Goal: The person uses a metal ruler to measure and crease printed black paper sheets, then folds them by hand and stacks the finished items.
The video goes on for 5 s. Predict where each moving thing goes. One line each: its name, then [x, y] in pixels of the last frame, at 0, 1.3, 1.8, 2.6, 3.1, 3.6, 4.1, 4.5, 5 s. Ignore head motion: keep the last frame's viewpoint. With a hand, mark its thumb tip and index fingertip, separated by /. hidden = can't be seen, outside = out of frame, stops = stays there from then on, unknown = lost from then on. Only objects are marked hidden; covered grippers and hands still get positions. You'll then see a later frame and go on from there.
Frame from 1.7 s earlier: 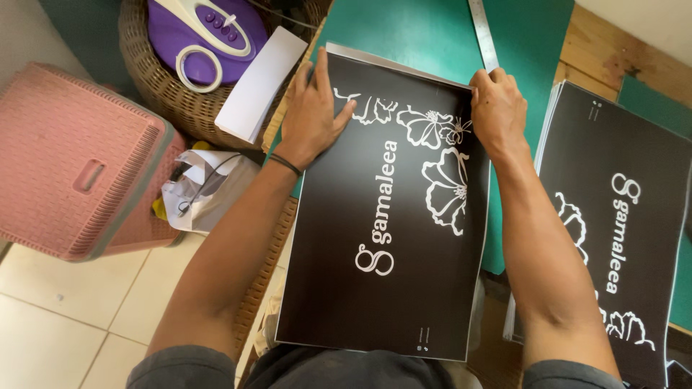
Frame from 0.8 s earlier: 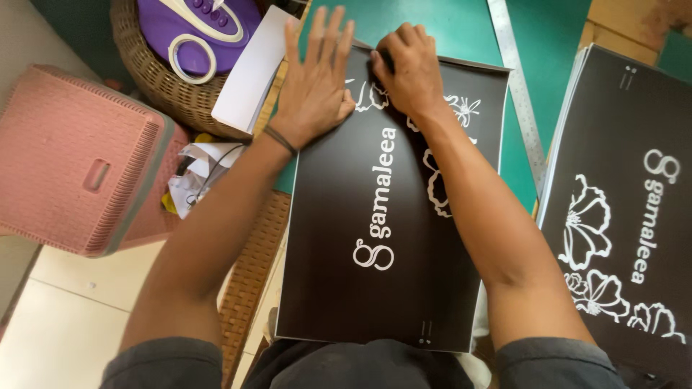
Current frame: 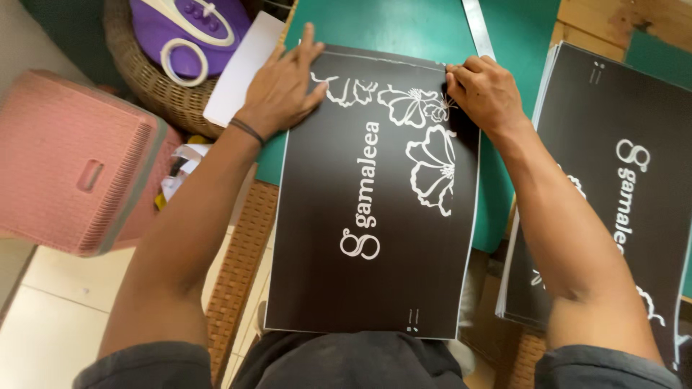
black printed paper sheet: [375, 194] [388, 72] [375, 189] [370, 200] [391, 188] [420, 315] [460, 352] outside [376, 189]
left hand: [326, 87]/[305, 25] [268, 48]/[313, 55] [272, 54]/[311, 50] [271, 67]/[305, 58] [292, 69]/[298, 44] [81, 143]/[115, 65] [35, 179]/[137, 128] [11, 223]/[134, 159] outside
right hand: [448, 73]/[449, 71] [417, 176]/[392, 165] [383, 341]/[363, 307] [360, 210]/[353, 175] [597, 55]/[594, 35] outside outside outside [554, 29]/[561, 22]

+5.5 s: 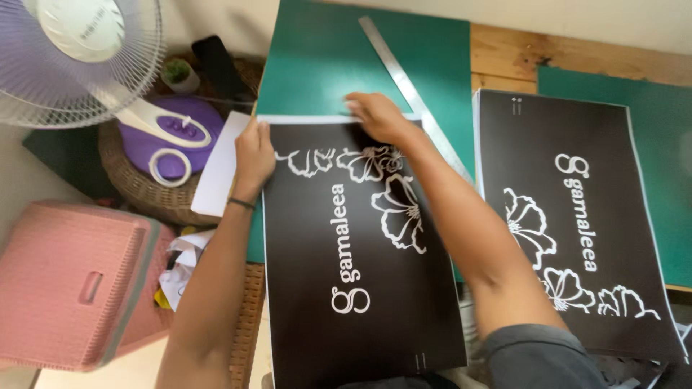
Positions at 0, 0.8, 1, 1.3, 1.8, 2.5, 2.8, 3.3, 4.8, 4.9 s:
left hand: [264, 118]/[268, 117] [320, 131]/[317, 122] [325, 150]/[317, 124] [326, 152]/[317, 124] [323, 154]/[308, 123] [309, 153]/[282, 122] [312, 157]/[281, 124] [309, 159]/[279, 126] [301, 163]/[272, 139] [302, 163]/[274, 139]
right hand: [352, 106]/[349, 99] [329, 134]/[332, 130] [332, 137]/[327, 126] [336, 137]/[327, 124] [343, 138]/[336, 128] [361, 135]/[357, 125] [371, 139]/[367, 128] [394, 135]/[396, 124] [269, 112]/[277, 113] [271, 113]/[280, 113]

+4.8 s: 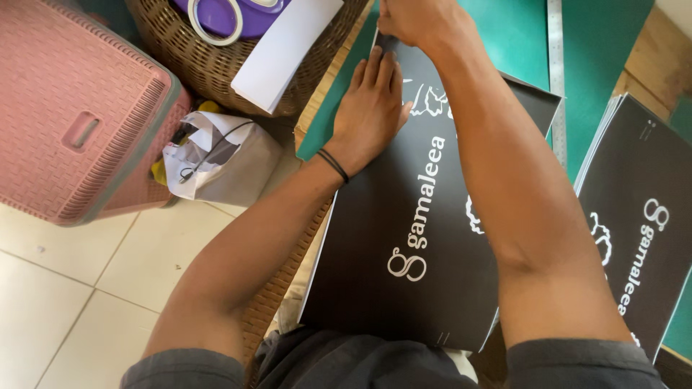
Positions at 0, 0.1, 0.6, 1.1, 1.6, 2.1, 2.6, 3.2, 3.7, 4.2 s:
black printed paper sheet: [432, 200] [434, 200] [435, 204] [441, 204] [453, 215] [460, 217] [452, 192] [451, 210] [458, 212] [457, 208]
left hand: [409, 104]/[393, 60] [410, 105]/[395, 61] [409, 108]/[395, 68] [410, 110]/[398, 68] [414, 101]/[397, 78] [414, 82]/[396, 61] [413, 79]/[430, 47] [419, 94]/[421, 60] [409, 91]/[390, 42] [442, 127]/[448, 67]
right hand: [389, 21]/[399, 27] [388, 22]/[398, 27] [403, 11]/[409, 13] [526, 293]/[534, 285] [482, 345]/[484, 339] [500, 114]/[507, 93] [438, 70]/[443, 63] [528, 104]/[533, 112] [526, 116]/[536, 110] [537, 207]/[555, 181]

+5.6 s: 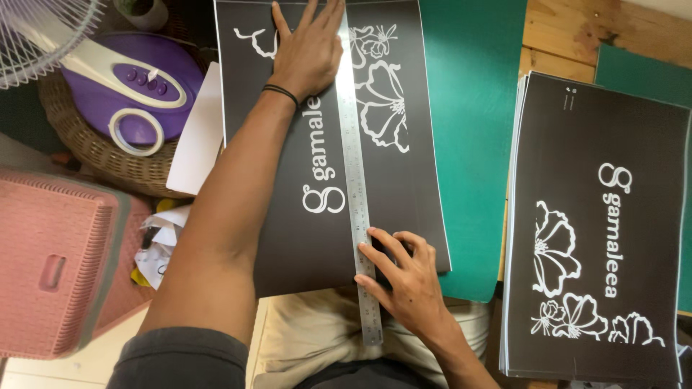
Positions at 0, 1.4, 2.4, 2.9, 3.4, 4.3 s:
metal ruler: [355, 173] [363, 166] [369, 169] [373, 167] [376, 169] [362, 168]
left hand: [338, 38]/outside [334, 36]/[326, 45] unknown
right hand: [359, 276]/[363, 243] [365, 269]/[381, 228] [366, 269]/[380, 230] [369, 268]/[382, 229] [375, 252]/[381, 229] [448, 248]/[467, 216]

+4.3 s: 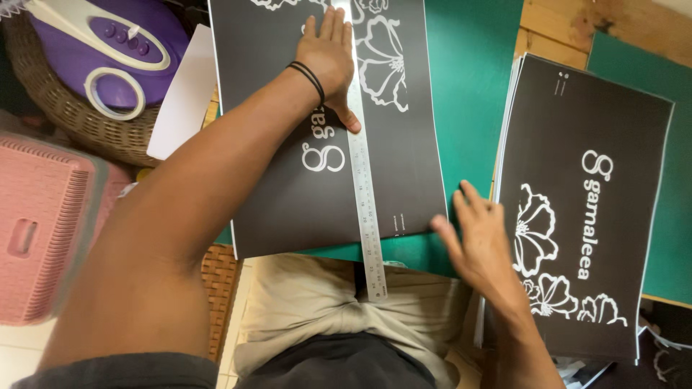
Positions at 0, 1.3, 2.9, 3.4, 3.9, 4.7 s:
black printed paper sheet: [330, 113] [330, 109] [331, 114] [321, 125] [340, 109] [335, 108]
metal ruler: [357, 135] [356, 124] [364, 135] [365, 138] [362, 132] [470, 122]
left hand: [351, 138]/[343, 21] [350, 135]/[341, 18] [356, 130]/[342, 41] [357, 132]/[331, 81] [366, 119]/[334, 18] [341, 54]/[320, 9]
right hand: [437, 217]/[457, 188] outside [440, 63]/[380, 52] [436, 169]/[383, 148] [361, 295]/[390, 248] [466, 257]/[474, 217]

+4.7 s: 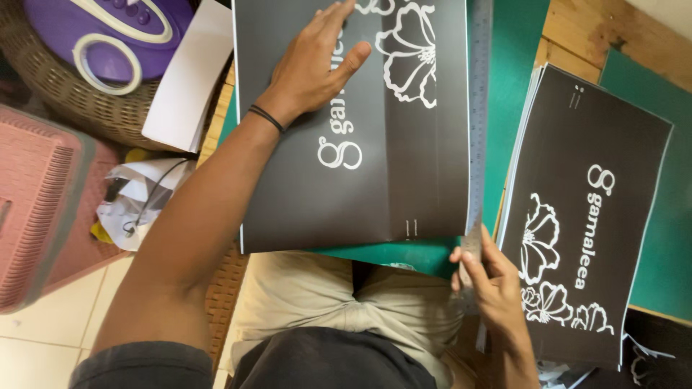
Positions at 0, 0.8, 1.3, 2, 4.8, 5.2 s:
black printed paper sheet: [353, 103] [350, 104] [314, 103] [315, 100] [317, 88] [318, 96]
metal ruler: [478, 130] [431, 258] [357, 131] [360, 132] [366, 123] [368, 127]
left hand: [367, 50]/[347, 2] [364, 49]/[347, 5] [368, 64]/outside [369, 141]/[362, 23] stops
right hand: [465, 258]/[473, 220] [425, 255]/[416, 258] [345, 256]/[363, 203] [394, 113]/[399, 97] unknown

